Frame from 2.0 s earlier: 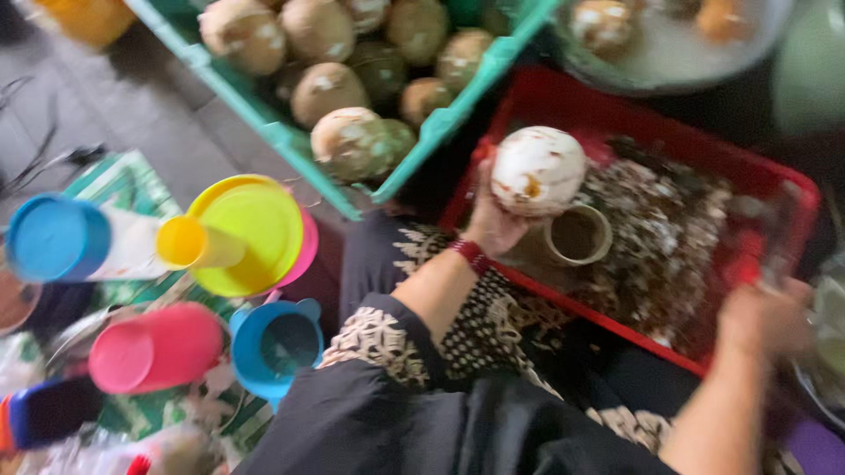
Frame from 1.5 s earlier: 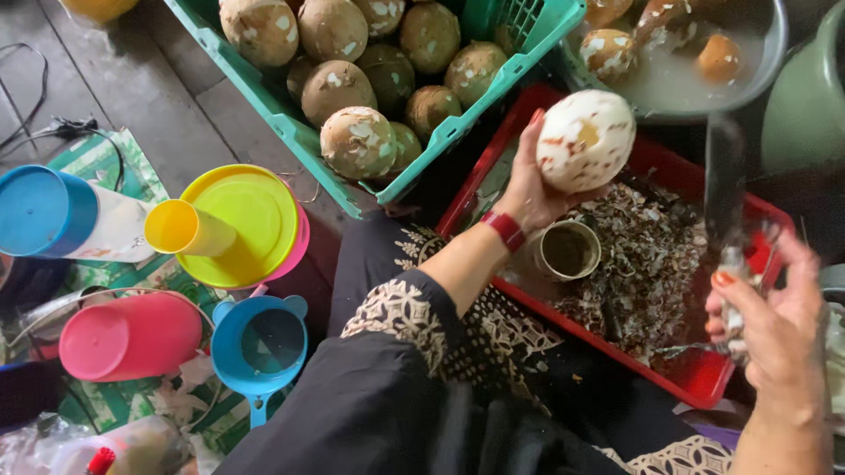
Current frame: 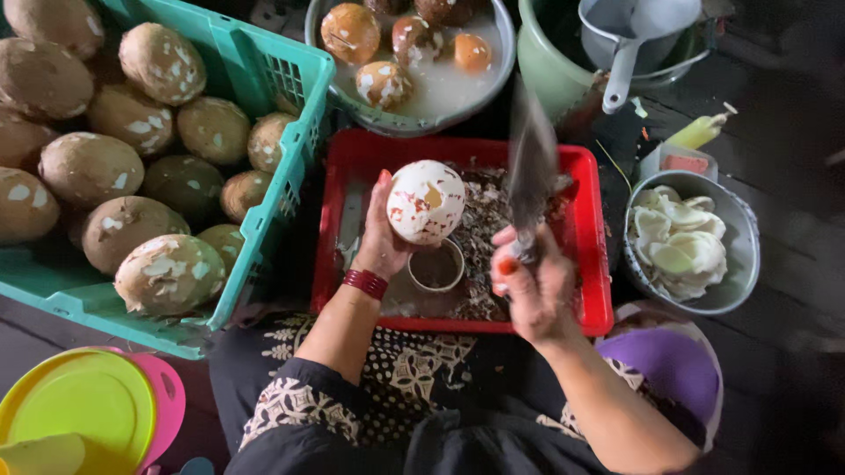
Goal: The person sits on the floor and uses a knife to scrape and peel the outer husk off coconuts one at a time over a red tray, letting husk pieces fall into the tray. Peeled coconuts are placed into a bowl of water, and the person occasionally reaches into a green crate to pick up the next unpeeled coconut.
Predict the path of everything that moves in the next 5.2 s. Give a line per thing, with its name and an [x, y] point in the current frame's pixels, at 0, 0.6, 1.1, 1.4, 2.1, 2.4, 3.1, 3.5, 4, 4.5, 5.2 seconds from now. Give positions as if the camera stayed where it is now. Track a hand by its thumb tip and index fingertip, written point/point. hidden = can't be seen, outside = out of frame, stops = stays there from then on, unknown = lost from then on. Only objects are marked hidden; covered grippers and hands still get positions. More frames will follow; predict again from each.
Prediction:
peeled white coconut: [425, 202] [412, 204] [403, 190] [397, 195] [408, 199] [392, 194] [416, 93] [420, 109] [415, 108] [429, 68] [438, 46]
large broad-bladed knife: [528, 178] [453, 189] [503, 194] [616, 172] [449, 196] [512, 174] [610, 243] stops
left hand: [381, 179]/[422, 176] [380, 203]/[409, 186] [349, 185]/[395, 169] [346, 174]/[399, 168] [365, 191]/[400, 180] [348, 188]/[376, 172] [420, 135]/[421, 67] [434, 132]/[397, 79] [420, 96]/[404, 79] [428, 84]/[400, 45] [449, 88]/[404, 17]
right hand: [504, 254]/[496, 244] [447, 240]/[444, 244] [478, 246]/[476, 265] [504, 247]/[492, 251] [446, 238]/[456, 226] [510, 222]/[519, 229] [432, 132]/[432, 99] [449, 110]/[447, 82] [440, 128]/[412, 77] [443, 92]/[447, 36] [448, 86]/[471, 9]

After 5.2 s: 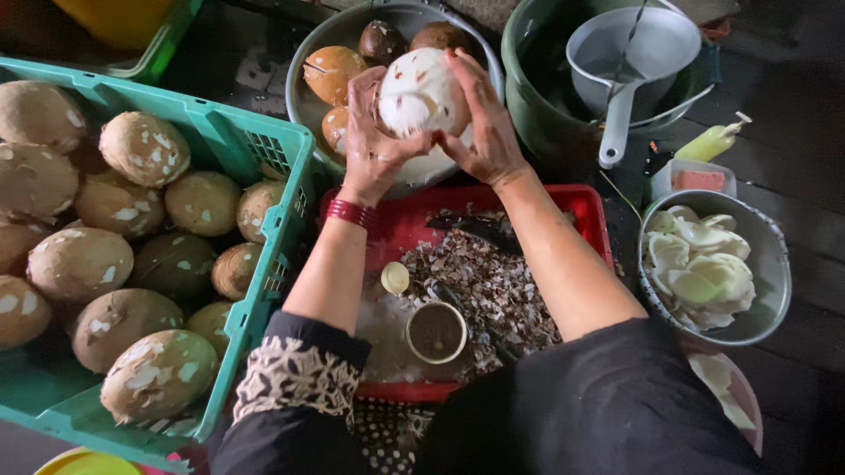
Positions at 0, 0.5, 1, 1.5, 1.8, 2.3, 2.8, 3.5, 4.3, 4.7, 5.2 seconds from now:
peeled white coconut: [422, 95] [479, 238] [496, 308] [525, 338] [534, 297] [512, 312] [482, 269] [488, 293] [488, 329] [562, 303] [696, 263]
left hand: [437, 136]/[385, 68] [466, 277]/[452, 225] [446, 335]/[487, 303] [472, 345]/[506, 335] [548, 372]/[503, 290] [459, 362]/[497, 285] [441, 270]/[470, 236] [463, 346]/[461, 282] [496, 357]/[493, 312] [549, 363]/[535, 309] [452, 319]/[449, 289]
right hand: [437, 134]/[453, 55] [507, 251]/[501, 204] [556, 304]/[516, 261] [593, 336]/[540, 299] [573, 295]/[542, 254] [569, 312]/[531, 274] [512, 303]/[497, 283] [539, 312]/[524, 265] [548, 332]/[533, 284] [586, 303]/[576, 282] [651, 249]/[649, 236]

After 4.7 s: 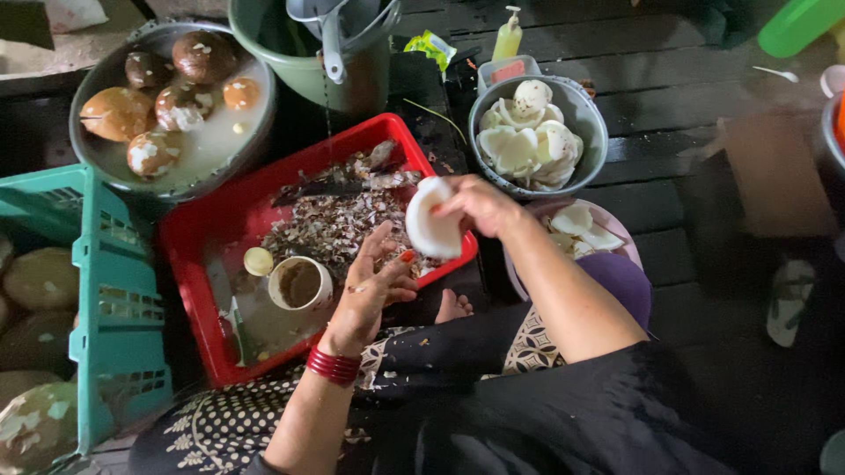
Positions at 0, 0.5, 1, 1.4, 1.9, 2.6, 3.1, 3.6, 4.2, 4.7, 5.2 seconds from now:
peeled white coconut: [433, 219] [522, 136] stops
small dark metal scraper: hidden [342, 271] [342, 271] [342, 271] [342, 271] [343, 252] [343, 236] [349, 219] [340, 227] [333, 245] [346, 245]
small orange-brown coconut: [240, 94] [240, 94] [240, 94] [240, 94] [240, 94] [240, 94] [240, 94] [240, 94] [240, 94] [234, 108] [229, 120]
dark brown coconut with white patch: [184, 107] [184, 107] [184, 107] [184, 107] [184, 107] [184, 107] [184, 107] [198, 111] [123, 70] [168, 110] [177, 133]
tan coconut with white speckles: [153, 153] [153, 153] [153, 153] [153, 153] [153, 153] [153, 153] [145, 144] [118, 134] stops
left hand: [404, 262]/[387, 228] [324, 270]/[320, 249] [264, 259]/[260, 241] [252, 247]/[242, 234] [240, 194]/[208, 168] [231, 155]/[229, 145] [216, 155]/[175, 108] [190, 125]/[184, 87] [106, 110]/[141, 91] [208, 117]/[165, 115] [250, 119]/[238, 101]
right hand: [441, 207]/[429, 195] [475, 140]/[476, 132] [420, 182]/[412, 165] [401, 212]/[389, 193] [382, 258]/[376, 266] [374, 248]/[351, 227] [363, 243]/[350, 222] [356, 229]/[348, 209] [362, 236]/[351, 218] [376, 245]/[347, 231] [364, 257]/[344, 236]

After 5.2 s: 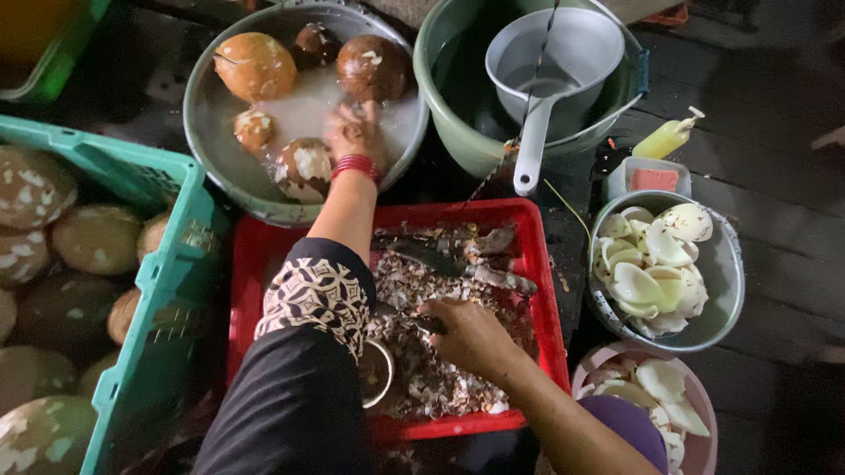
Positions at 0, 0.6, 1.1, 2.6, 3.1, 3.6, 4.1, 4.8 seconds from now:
large broad-bladed knife: [454, 264] [454, 264] [454, 264] [454, 264] [454, 264] [443, 250] [460, 305] [332, 429]
small dark metal scraper: [422, 321] [416, 318] [395, 319] [357, 334] [396, 370] [397, 429] stops
small orange-brown coconut: [354, 127] [329, 101] [300, 73] [322, 100] [337, 339] [332, 391] [343, 383] [329, 404]
left hand: [369, 122]/[365, 98] [345, 111]/[303, 65] [293, 82]/[279, 65] [372, 107]/[306, 42] [374, 291]/[335, 247] [385, 357]/[335, 285] [387, 357]/[347, 294] [346, 364]/[346, 285]
right hand: [435, 339]/[422, 305] [433, 322]/[422, 289] [437, 315]/[423, 284] [391, 162]/[390, 158] [424, 281]/[424, 276] [481, 249]/[476, 223] [462, 321]/[451, 300] [370, 366]/[377, 329]

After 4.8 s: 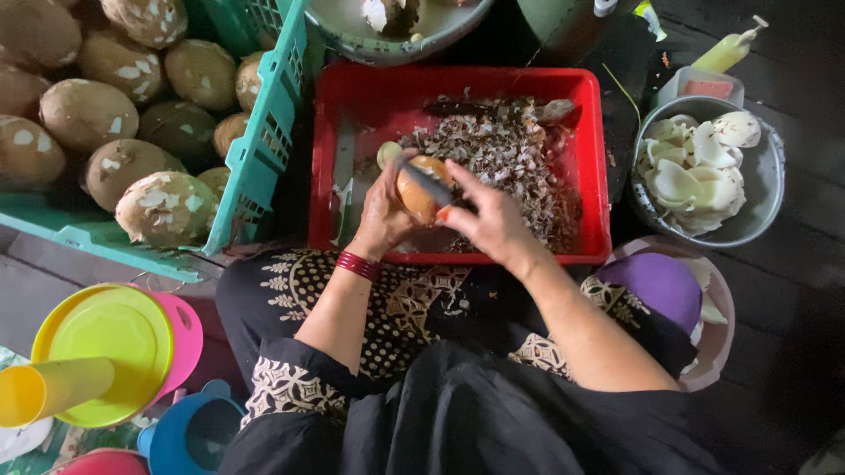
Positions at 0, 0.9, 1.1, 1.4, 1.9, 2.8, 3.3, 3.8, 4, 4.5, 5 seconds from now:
large broad-bladed knife: [436, 190] [424, 191] [426, 193] [448, 171] [421, 206] [466, 201] [515, 131] [533, 150] stops
small dark metal scraper: [486, 206] [486, 206] [486, 206] [486, 206] [486, 206] [486, 206] [486, 206] [486, 206] [488, 184] [473, 145] [467, 169]
small orange-brown coconut: [425, 187] [429, 188] [428, 187] [425, 184] [422, 188] [413, 186] [417, 192] [416, 191] [418, 190] [438, 202] [436, 198]
left hand: [417, 207]/[412, 153] [442, 224]/[418, 158] [445, 222]/[419, 155] [444, 213]/[411, 157] [416, 202]/[410, 155] [427, 226]/[385, 152] [431, 234]/[388, 156] [441, 232]/[386, 155] [446, 228]/[392, 161] [470, 229]/[409, 176] [460, 222]/[417, 178]
right hand: [437, 210]/[453, 165] [434, 219]/[450, 151] [434, 219]/[438, 159] [437, 183]/[445, 149] [425, 227]/[448, 162] [451, 195]/[446, 203] [529, 168]/[524, 140] [483, 206]/[477, 185] [478, 212]/[475, 176] [472, 174]/[459, 168] [459, 187]/[453, 192]

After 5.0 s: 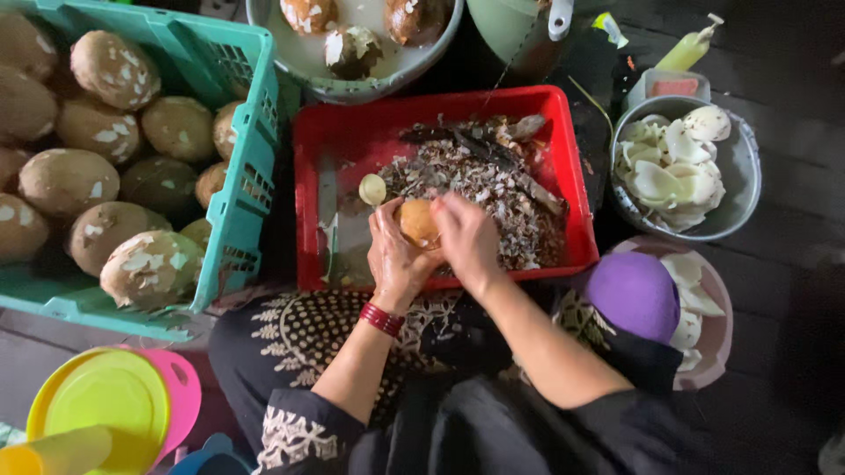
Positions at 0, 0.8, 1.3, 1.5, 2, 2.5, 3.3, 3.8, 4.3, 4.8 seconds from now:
small dark metal scraper: [436, 198] [396, 211] [394, 220] [433, 171] [412, 203] [395, 217] [382, 221] [401, 221] [424, 173] [414, 186]
left hand: [444, 241]/[398, 203] [439, 241]/[407, 201] [432, 234]/[403, 191] [439, 247]/[409, 201] [441, 241]/[418, 199] [428, 229]/[400, 188] [432, 230]/[411, 189] [426, 234]/[404, 189] [436, 255]/[409, 197] [435, 249]/[417, 199]
right hand: [440, 208]/[436, 212] [423, 226]/[419, 209] [420, 229]/[414, 220] [430, 200]/[415, 199] [429, 220]/[426, 204] [428, 229]/[424, 221] [416, 230]/[416, 211] [419, 230]/[418, 215] [429, 201]/[413, 204] [430, 210]/[428, 197]

